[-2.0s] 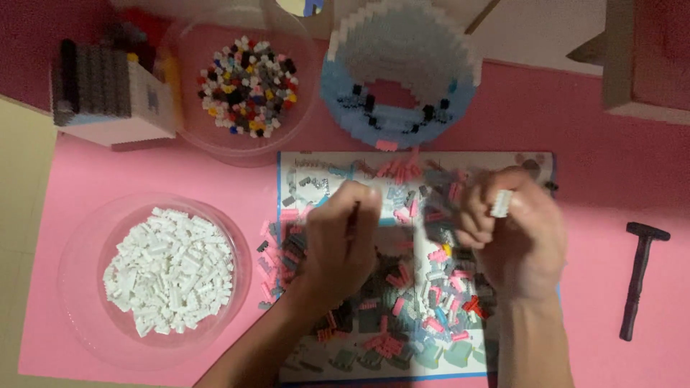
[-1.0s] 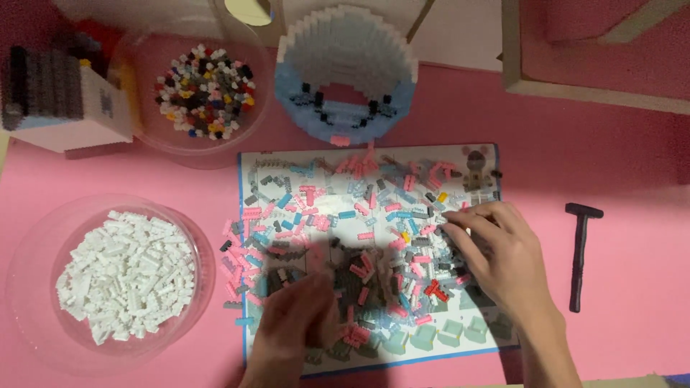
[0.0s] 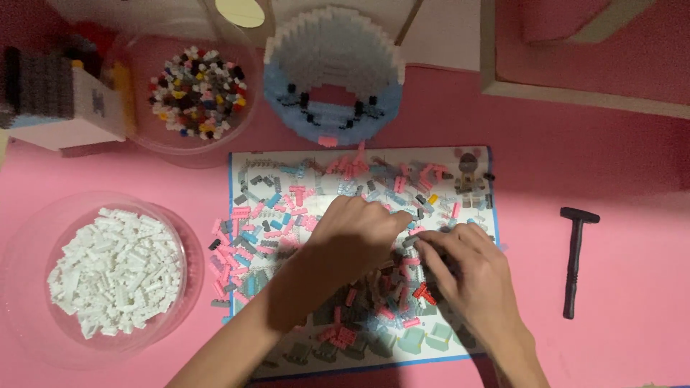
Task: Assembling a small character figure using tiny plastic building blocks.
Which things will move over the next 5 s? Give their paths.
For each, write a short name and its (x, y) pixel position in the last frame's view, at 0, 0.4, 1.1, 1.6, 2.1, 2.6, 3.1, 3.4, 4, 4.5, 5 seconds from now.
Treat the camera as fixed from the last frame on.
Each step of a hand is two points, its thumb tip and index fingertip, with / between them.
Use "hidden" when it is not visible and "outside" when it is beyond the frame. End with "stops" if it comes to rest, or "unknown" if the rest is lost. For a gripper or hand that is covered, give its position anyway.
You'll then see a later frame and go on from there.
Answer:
handful of white bricks: hidden hidden hidden hidden hidden hidden hidden hidden (498, 247) (508, 260) (518, 274)
left hand: (393, 224)/(385, 232) (387, 221)/(393, 214) (410, 237)/(400, 227) (348, 221)/(369, 234) (429, 273)/(422, 257) (426, 259)/(421, 260) (376, 222)/(366, 255) (354, 215)/(369, 232) (403, 256)/(390, 260) (400, 250)/(396, 250) (394, 269)/(404, 251)
right hand: (420, 249)/(421, 236) (436, 242)/(437, 236) (446, 257)/(446, 238) (441, 261)/(443, 244) (490, 242)/(486, 237) (450, 260)/(447, 250) (433, 255)/(434, 245) (423, 260)/(419, 235) (496, 254)/(490, 248) (448, 250)/(443, 257) (417, 263)/(420, 252)

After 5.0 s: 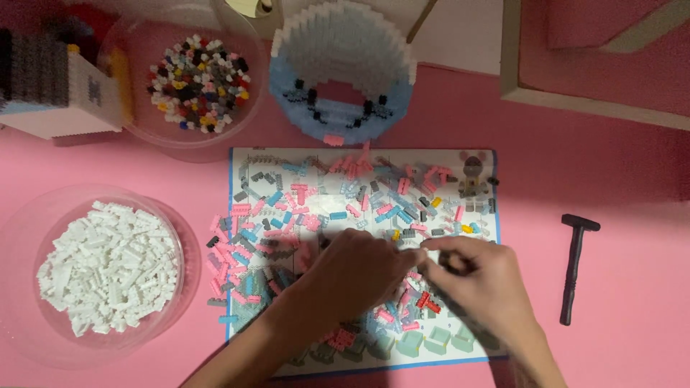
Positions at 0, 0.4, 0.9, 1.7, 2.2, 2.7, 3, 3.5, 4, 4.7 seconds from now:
handful of white bricks: (528, 278) (536, 289) hidden hidden hidden (503, 264) hidden hidden hidden hidden
left hand: (400, 270)/(410, 251) (402, 255)/(389, 259) (417, 232)/(404, 240) (362, 297)/(369, 274) (358, 288)/(357, 258) (377, 281)/(354, 263) (383, 261)/(383, 258) (352, 238)/(358, 264) (373, 291)/(367, 277) (273, 252)/(298, 271)
right hand: (423, 264)/(426, 253) (575, 249)/(554, 257) (463, 275)/(468, 262) (407, 280)/(399, 276) (389, 282)/(387, 283) (522, 263)/(505, 267) (501, 262)/(496, 287) (426, 292)/(435, 266) (437, 280)/(430, 263) (424, 282)/(419, 259)

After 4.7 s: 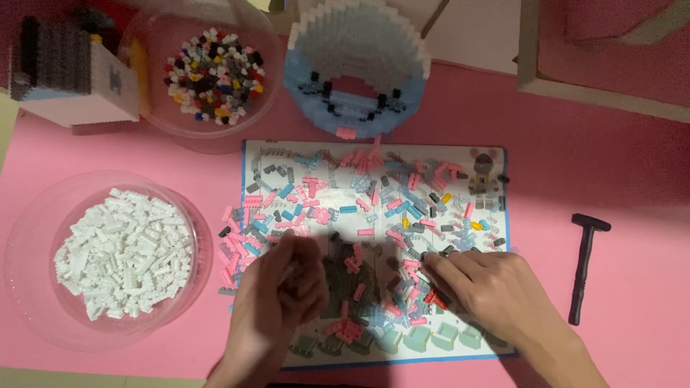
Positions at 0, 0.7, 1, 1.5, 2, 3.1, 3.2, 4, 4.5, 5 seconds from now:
handful of white bricks: hidden (456, 258) (448, 258) (436, 257) (423, 256) (379, 265) (367, 266) (75, 275) hidden hidden
left hand: (291, 241)/(316, 261) (340, 298)/(351, 260) (337, 283)/(331, 264) (346, 282)/(340, 266) (352, 280)/(349, 260) (372, 208)/(390, 224) (363, 218)/(378, 224) (17, 247)/(60, 243) (52, 246)/(136, 245) (347, 324)/(343, 301)
right hand: (437, 277)/(432, 254) (471, 216)/(459, 248) (376, 270)/(368, 249) (371, 261)/(361, 242) (458, 232)/(444, 222) (492, 341)/(421, 212) (528, 346)/(440, 249) (375, 248)/(377, 238) (246, 119)/(247, 109) (441, 301)/(438, 280)

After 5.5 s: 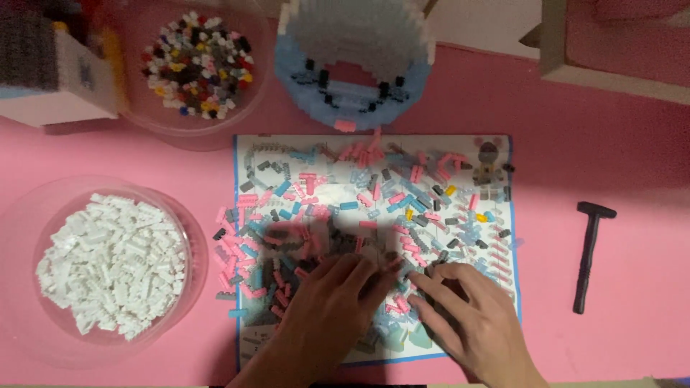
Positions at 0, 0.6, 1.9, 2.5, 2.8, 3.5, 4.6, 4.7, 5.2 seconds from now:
handful of white bricks: hidden (448, 279) hidden (488, 269) hidden hidden (564, 266) (562, 272) (544, 272)
left hand: (377, 297)/(398, 260) (379, 285)/(393, 257) (396, 289)/(399, 272) (348, 271)/(356, 262) (301, 256)/(300, 267) (366, 280)/(365, 273) (366, 252)/(350, 279) (374, 237)/(360, 269) (466, 286)/(462, 282)
right hand: (413, 304)/(413, 279) (443, 292)/(452, 283) (419, 269)/(418, 251) (540, 259)/(523, 258) (416, 302)/(424, 312) (481, 292)/(486, 299) (575, 262)/(568, 262) (593, 263)/(580, 260) (483, 280)/(477, 264)

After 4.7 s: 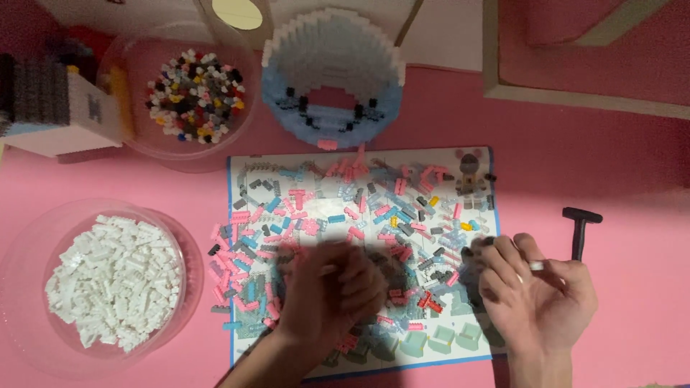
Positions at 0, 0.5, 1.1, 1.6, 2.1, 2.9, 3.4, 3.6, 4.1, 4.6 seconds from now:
handful of white bricks: (528, 272) (514, 274) (500, 276) (492, 277) (484, 278) (493, 278) (499, 277) (520, 295) (494, 313) (467, 331)
left hand: (349, 245)/(337, 274) (434, 287)/(431, 283) (414, 285)/(408, 273) (396, 278)/(392, 278) (395, 244)/(401, 236) (370, 251)/(370, 277) (370, 322)/(375, 308) (378, 319)/(398, 301) (400, 299)/(382, 301) (336, 281)/(340, 298)
right hand: (554, 262)/(543, 260) (460, 284)/(454, 270) (455, 270)/(452, 256) (525, 236)/(511, 256) (444, 267)/(443, 257) (443, 308)/(423, 274) (507, 260)/(498, 255) (568, 272)/(541, 283) (430, 318)/(441, 319) (485, 294)/(471, 322)

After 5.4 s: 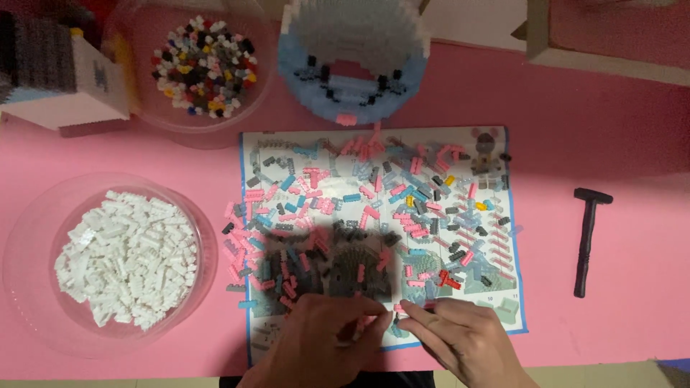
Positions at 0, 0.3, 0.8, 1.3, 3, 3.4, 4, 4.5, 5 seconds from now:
handful of white bricks: hidden hidden (440, 273) (381, 260) hidden hidden hidden hidden hidden
translucent pale blue brick: (517, 230) (517, 230) (517, 230) (517, 230) (517, 230) (517, 230) (517, 230) (565, 260) hidden
left hand: (380, 328)/(381, 323) (392, 297)/(400, 288) (321, 241)/(327, 255) (369, 215)/(380, 217) (376, 351)/(361, 313) (374, 310)/(350, 242) (394, 286)/(375, 210) (474, 255)/(473, 240) (466, 268)/(470, 260)
right hand: (408, 330)/(405, 310) (417, 295)/(414, 274) (458, 246)/(448, 255) (477, 287)/(381, 210) unknown

